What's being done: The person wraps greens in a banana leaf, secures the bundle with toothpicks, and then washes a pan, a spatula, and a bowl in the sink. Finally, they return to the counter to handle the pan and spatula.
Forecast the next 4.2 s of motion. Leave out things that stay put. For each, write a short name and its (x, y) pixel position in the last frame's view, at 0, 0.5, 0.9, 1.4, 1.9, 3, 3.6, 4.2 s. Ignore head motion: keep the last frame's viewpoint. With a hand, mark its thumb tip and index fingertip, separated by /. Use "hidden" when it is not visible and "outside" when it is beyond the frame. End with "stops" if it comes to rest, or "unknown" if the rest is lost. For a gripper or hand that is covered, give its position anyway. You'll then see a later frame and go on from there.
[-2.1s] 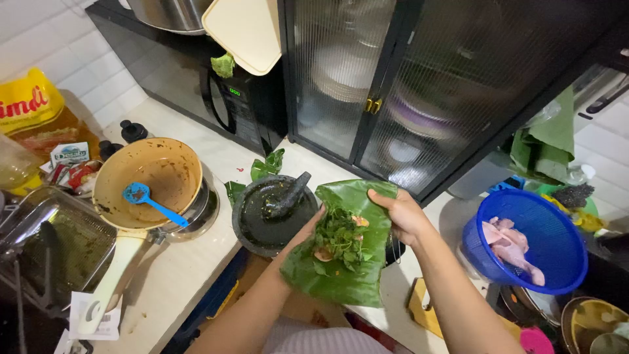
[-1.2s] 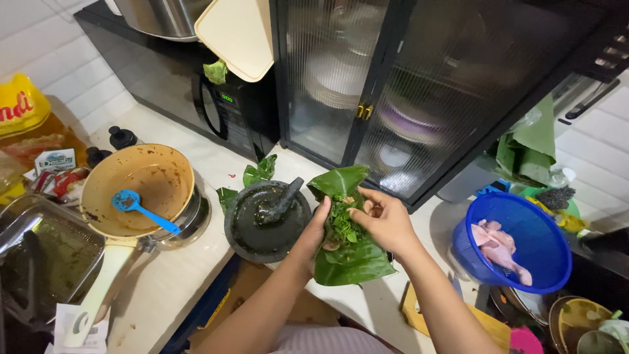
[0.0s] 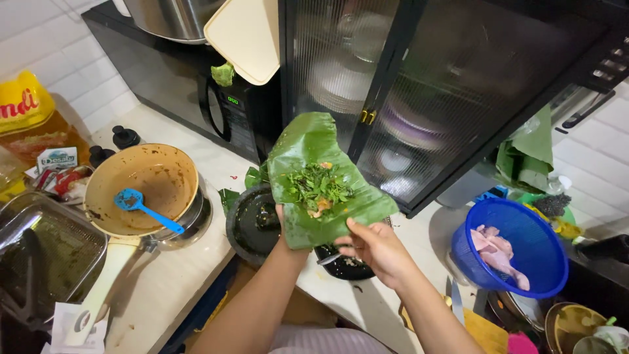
banana leaf wrap with greens: (322, 185) (319, 177) (322, 185) (336, 183) (346, 189) (361, 223) (362, 230) (347, 218)
left hand: (286, 178)/(313, 166) (292, 190)/(327, 182) (292, 196)/(316, 182) (270, 197)/(325, 180) (309, 220)/(340, 201) (339, 229)/(352, 230) (354, 237)/(355, 227) (340, 220)/(339, 216)
right hand: (351, 220)/(343, 230) (352, 200)/(341, 203) (326, 240)/(318, 217) (328, 228)/(329, 201) (336, 221)/(340, 196) (395, 203)/(380, 200) (386, 207)/(368, 208) (367, 211)/(354, 206)

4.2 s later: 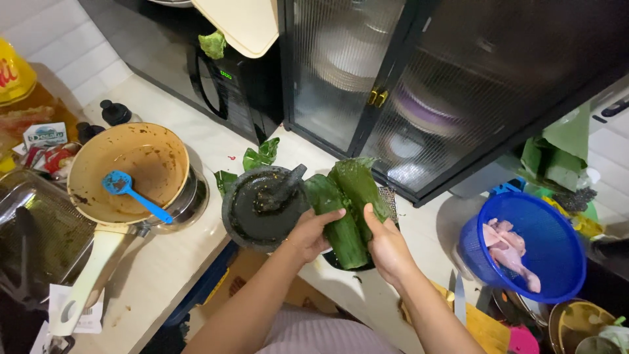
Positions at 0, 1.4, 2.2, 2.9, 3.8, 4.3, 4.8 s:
banana leaf wrap with greens: (348, 210) (336, 186) (345, 198) (359, 206) (368, 197) (367, 193) (358, 215)
left hand: (341, 212)/(340, 206) (336, 178)/(354, 181) (343, 191)/(348, 190) (366, 190)/(344, 179) (373, 178)/(373, 178) (373, 170)/(372, 170) (370, 188)/(375, 194)
right hand: (370, 206)/(356, 198) (335, 223)/(333, 192) (343, 211)/(360, 182) (356, 210)/(362, 182) (369, 206)/(372, 186) (365, 199)/(360, 202) (377, 181)/(373, 185)

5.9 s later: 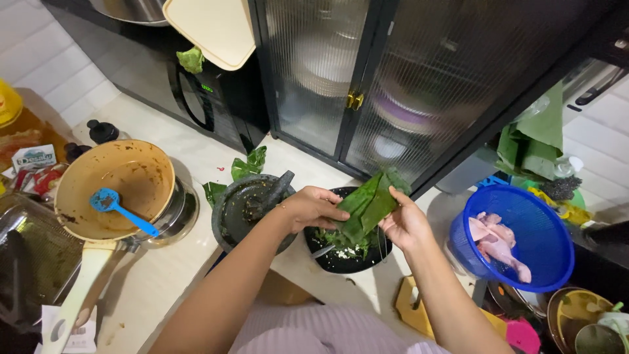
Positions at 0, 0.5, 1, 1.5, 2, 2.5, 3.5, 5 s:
banana leaf wrap with greens: (366, 208) (350, 218) (331, 233) (317, 238) (300, 247) (284, 249) (216, 117) (209, 30)
left hand: (346, 215)/(345, 206) (339, 191)/(341, 203) (343, 211)/(348, 208) (334, 214)/(333, 223) (312, 223)/(316, 223) (294, 220)/(299, 225) (194, 92)/(217, 93) outside
right hand: (392, 188)/(383, 187) (376, 193)/(364, 195) (355, 202)/(352, 208) (338, 206)/(338, 211) (321, 219)/(319, 220) (302, 218)/(301, 217) (274, 96)/(269, 94) outside

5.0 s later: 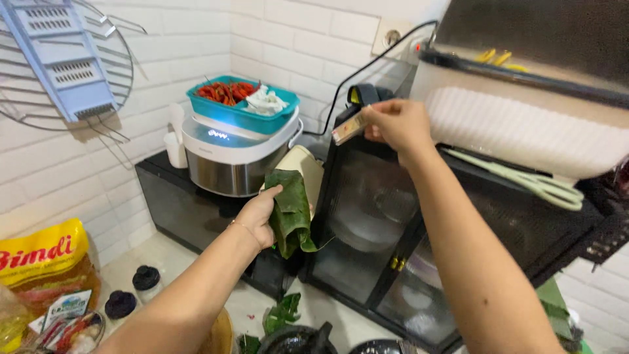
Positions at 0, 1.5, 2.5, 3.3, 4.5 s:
banana leaf wrap with greens: (290, 211) (323, 303) (325, 314) (323, 314) (310, 345)
small toothpick pack: (350, 128) (347, 273) (347, 279) (345, 280) (332, 309)
left hand: (282, 185)/(301, 189) (317, 275)/(332, 281) (323, 285)/(339, 293) (321, 288)/(340, 289) (301, 313)/(307, 317)
right hand: (365, 109)/(366, 112) (361, 267)/(359, 269) (356, 261)/(360, 259) (352, 261)/(359, 265) (340, 301)/(347, 309)

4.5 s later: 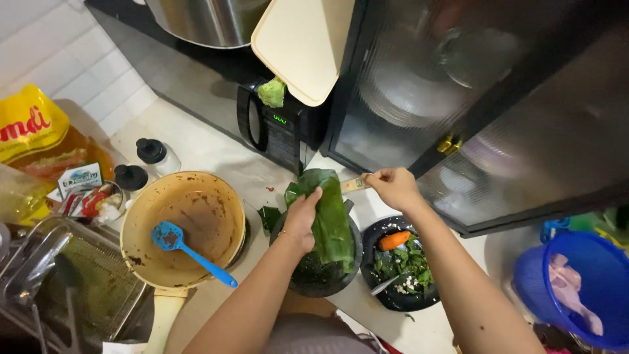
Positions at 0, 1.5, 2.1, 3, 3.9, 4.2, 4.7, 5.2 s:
banana leaf wrap with greens: (329, 218) (365, 248) (390, 276) (405, 286) (426, 313) (434, 315) (440, 306) (432, 301)
wooden toothpick: hidden hidden hidden hidden (475, 284) (480, 282) (481, 257) (458, 257)
left hand: (320, 188)/(327, 192) (367, 214)/(374, 219) (402, 241)/(404, 242) (447, 261)/(441, 269) (464, 289)/(465, 289) (471, 280)/(472, 293) (475, 273)/(472, 278) (460, 265)/(457, 270)
right hand: (365, 177)/(372, 184) (416, 196)/(410, 189) (419, 243)/(420, 246) (476, 281)/(462, 270) (479, 295)/(477, 284) (489, 286)/(480, 284) (489, 265)/(484, 260) (461, 255)/(468, 269)

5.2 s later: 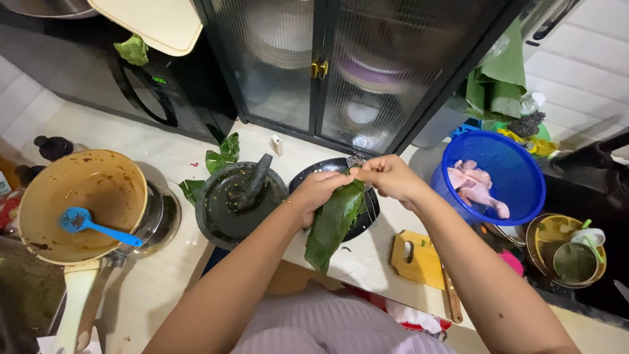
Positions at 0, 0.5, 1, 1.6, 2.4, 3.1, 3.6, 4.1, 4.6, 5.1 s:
banana leaf wrap with greens: (335, 218) (330, 217) (330, 216) (331, 219) (326, 221) (322, 222) (325, 221) (321, 220) (311, 220) (312, 221)
wooden toothpick: (352, 174) hidden hidden (335, 170) (342, 177) (340, 181) (344, 182) (342, 182) (333, 182) (332, 183)
left hand: (350, 178)/(352, 186) (339, 176)/(343, 179) (338, 173)/(342, 176) (336, 176)/(340, 178) (332, 176)/(337, 182) (331, 180)/(333, 186) (323, 177)/(330, 183) (326, 181)/(333, 183) (314, 181)/(320, 183) (320, 183)/(325, 187)
right hand: (353, 171)/(363, 183) (380, 138)/(360, 139) (354, 141)/(342, 153) (342, 160)/(338, 166) (347, 176)/(338, 160) (348, 181)/(338, 169) (350, 179)/(347, 170) (345, 184)/(348, 177) (342, 184)/(339, 186) (340, 187)/(336, 186)

